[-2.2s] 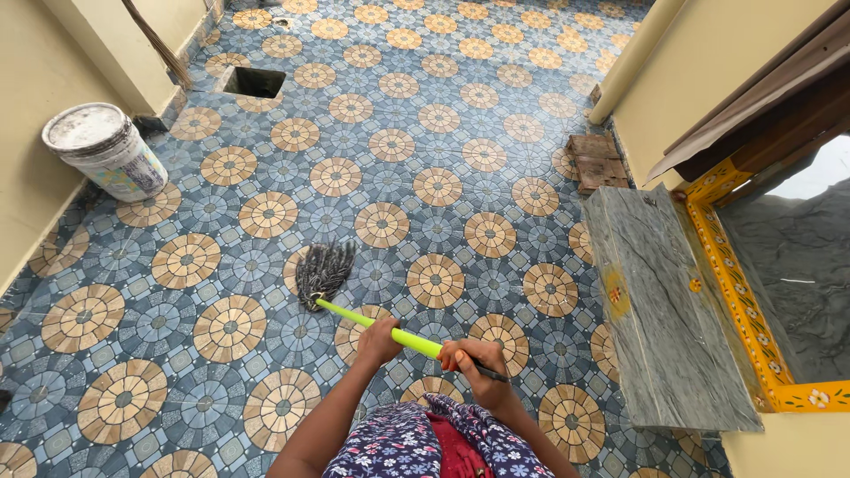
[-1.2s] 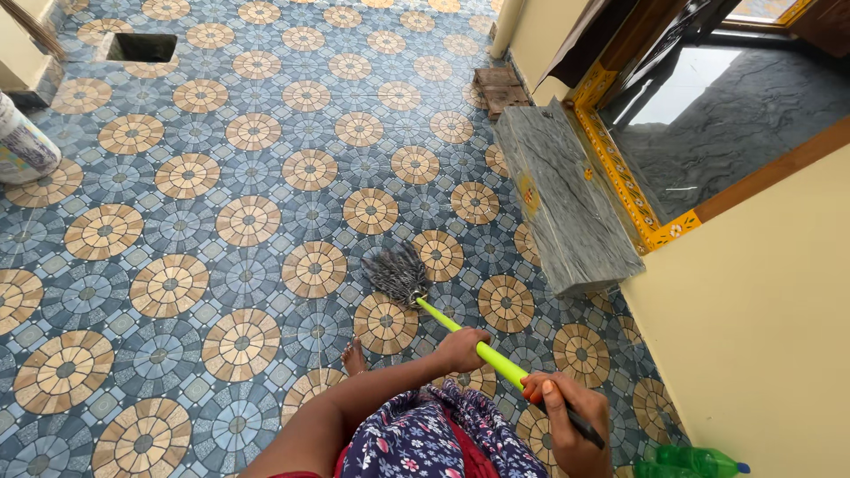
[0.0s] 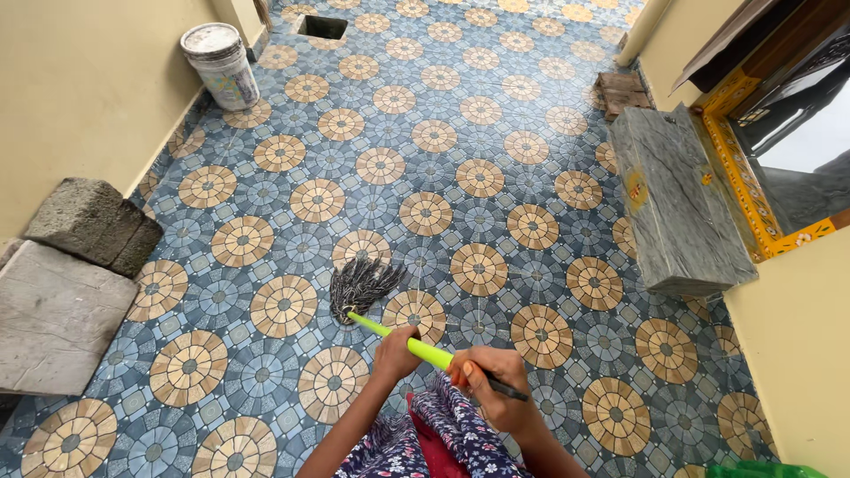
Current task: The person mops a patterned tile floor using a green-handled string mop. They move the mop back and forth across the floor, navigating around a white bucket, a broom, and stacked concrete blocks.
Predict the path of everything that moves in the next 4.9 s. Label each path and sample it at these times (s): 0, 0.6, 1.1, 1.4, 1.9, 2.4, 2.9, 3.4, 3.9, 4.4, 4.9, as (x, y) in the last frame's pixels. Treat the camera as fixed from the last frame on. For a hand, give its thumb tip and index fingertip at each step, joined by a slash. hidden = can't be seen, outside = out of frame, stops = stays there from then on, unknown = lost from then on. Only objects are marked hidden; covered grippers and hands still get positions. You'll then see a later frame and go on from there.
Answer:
green-handled string mop: (385, 332) (333, 398) (543, 405) (641, 473) outside (349, 475) outside outside outside outside outside
left hand: (423, 349)/(415, 343) (373, 397)/(369, 392) (557, 426)/(557, 415) outside/(638, 477) outside (389, 466)/(390, 454) outside outside outside outside outside/(294, 473)
right hand: (465, 363)/(455, 375) (448, 435)/(443, 447) outside outside outside outside outside outside outside outside outside

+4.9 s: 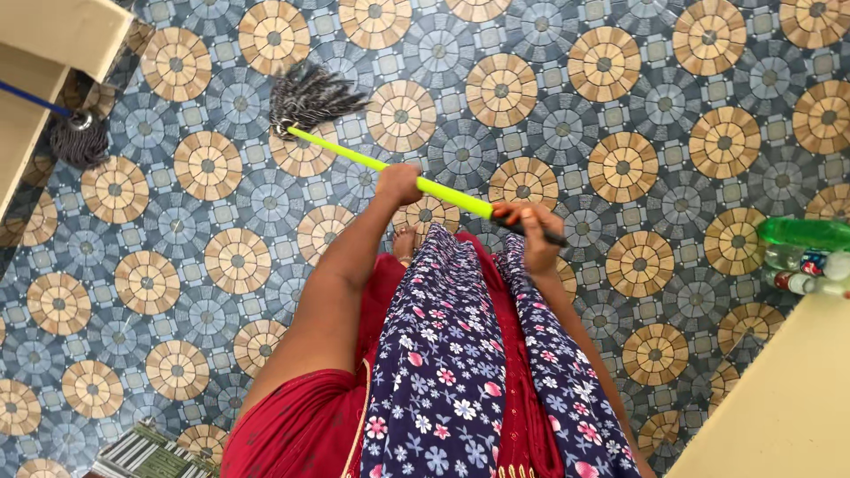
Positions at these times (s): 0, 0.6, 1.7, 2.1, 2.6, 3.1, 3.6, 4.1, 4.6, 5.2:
green-handled string mop: (382, 167) (481, 197) (735, 346) (652, 170) (463, 97) (472, 97) (652, 136) (712, 183) (632, 71) (437, 2)
left hand: (417, 190)/(415, 184) (515, 233)/(511, 224) (721, 409)/(713, 400) (647, 219)/(650, 213) (487, 133)/(485, 128) (498, 132)/(500, 121) (643, 191)/(657, 178) (685, 248)/(688, 240) (627, 136)/(630, 124) (466, 58)/(461, 52)
right hand: (528, 212)/(512, 221) (732, 306)/(693, 302) outside (793, 307)/(764, 300) (596, 156)/(578, 166) (628, 151)/(609, 152) (737, 210)/(729, 197) (774, 249)/(766, 249) (690, 119)/(681, 119) (536, 44)/(524, 40)

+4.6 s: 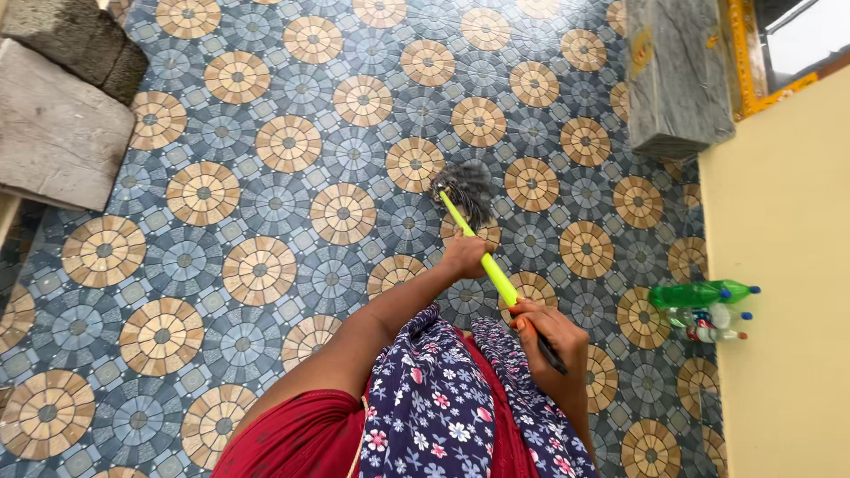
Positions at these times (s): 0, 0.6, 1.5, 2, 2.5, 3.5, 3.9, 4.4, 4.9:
green-handled string mop: (470, 236) (274, 213) (468, 163) (543, 180) (481, 118) (350, 70) (448, 6) outside outside
left hand: (489, 267)/(487, 256) (324, 232)/(317, 229) (478, 213)/(478, 205) (547, 239)/(545, 235) (505, 170)/(499, 164) (375, 109)/(371, 106) (472, 65)/(470, 49) (479, 36)/(486, 37) outside
right hand: (523, 316)/(517, 313) (373, 267)/(362, 263) (506, 219)/(505, 213) (560, 219)/(563, 218) (539, 139)/(536, 145) (439, 44)/(434, 54) (518, 6)/(509, 9) outside outside

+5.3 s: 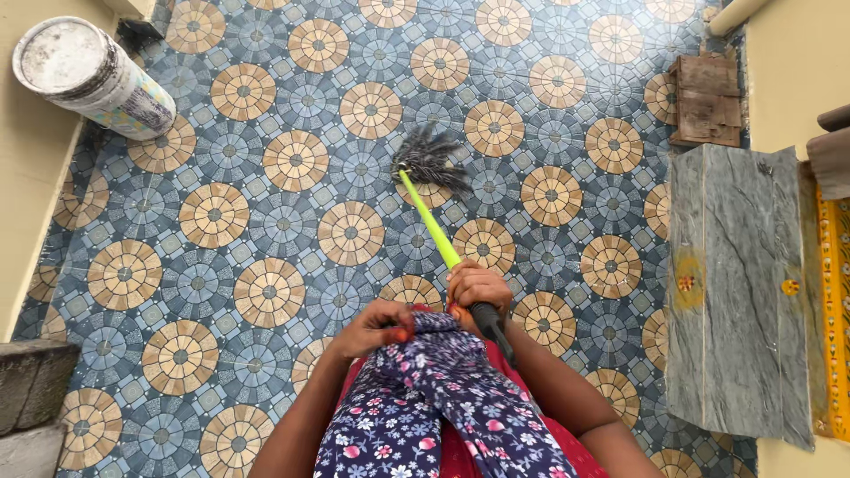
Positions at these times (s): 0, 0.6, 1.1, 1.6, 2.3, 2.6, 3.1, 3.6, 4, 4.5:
green-handled string mop: (437, 234) (424, 187) (544, 176) (631, 186) (480, 88) (409, 74) (451, 37) (577, 19) (621, 56) (539, 13)
left hand: (408, 336)/(411, 334) (386, 265)/(362, 226) (550, 220)/(564, 188) (626, 232)/(634, 223) (506, 132)/(503, 128) (437, 107)/(431, 108) (473, 84)/(468, 81) (572, 83)/(574, 77) (605, 120)/(607, 116) (552, 73)/(551, 69)
right hand: (448, 307)/(461, 306) (469, 236)/(479, 232) (616, 241)/(631, 234) (640, 193)/(650, 188) (550, 116)/(549, 111) (492, 88)/(488, 80) (543, 32)/(543, 25) (617, 35)/(621, 28) (631, 53)/(637, 48) (587, 12)/(592, 8)

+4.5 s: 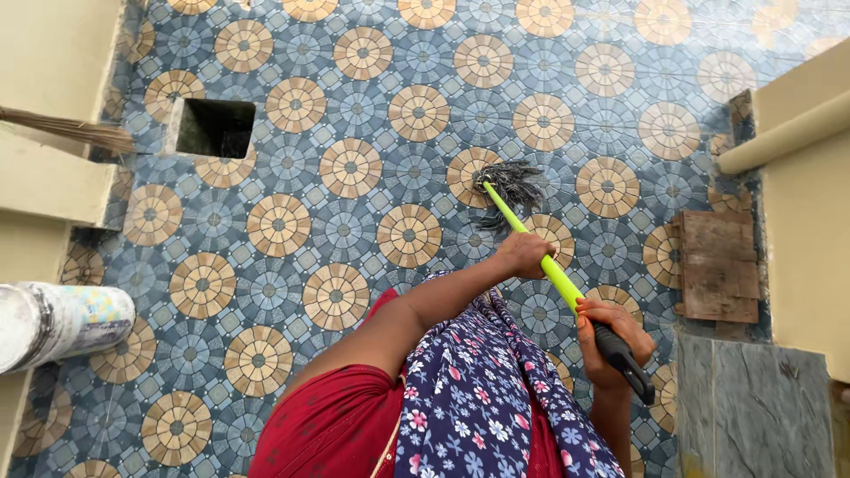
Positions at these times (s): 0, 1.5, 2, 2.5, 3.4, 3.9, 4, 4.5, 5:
green-handled string mop: (523, 232) (621, 347) (596, 373) (422, 299) (535, 360) outside outside (526, 425) (323, 419)
left hand: (545, 269)/(545, 261) (615, 372)/(619, 364) (608, 402)/(605, 392) (461, 307)/(457, 301) (552, 385)/(549, 372) outside outside (537, 432)/(544, 422) (357, 403)/(358, 393)
right hand: (580, 314)/(586, 311) (667, 477)/(675, 472) outside (520, 386)/(518, 380) outside outside outside outside outside

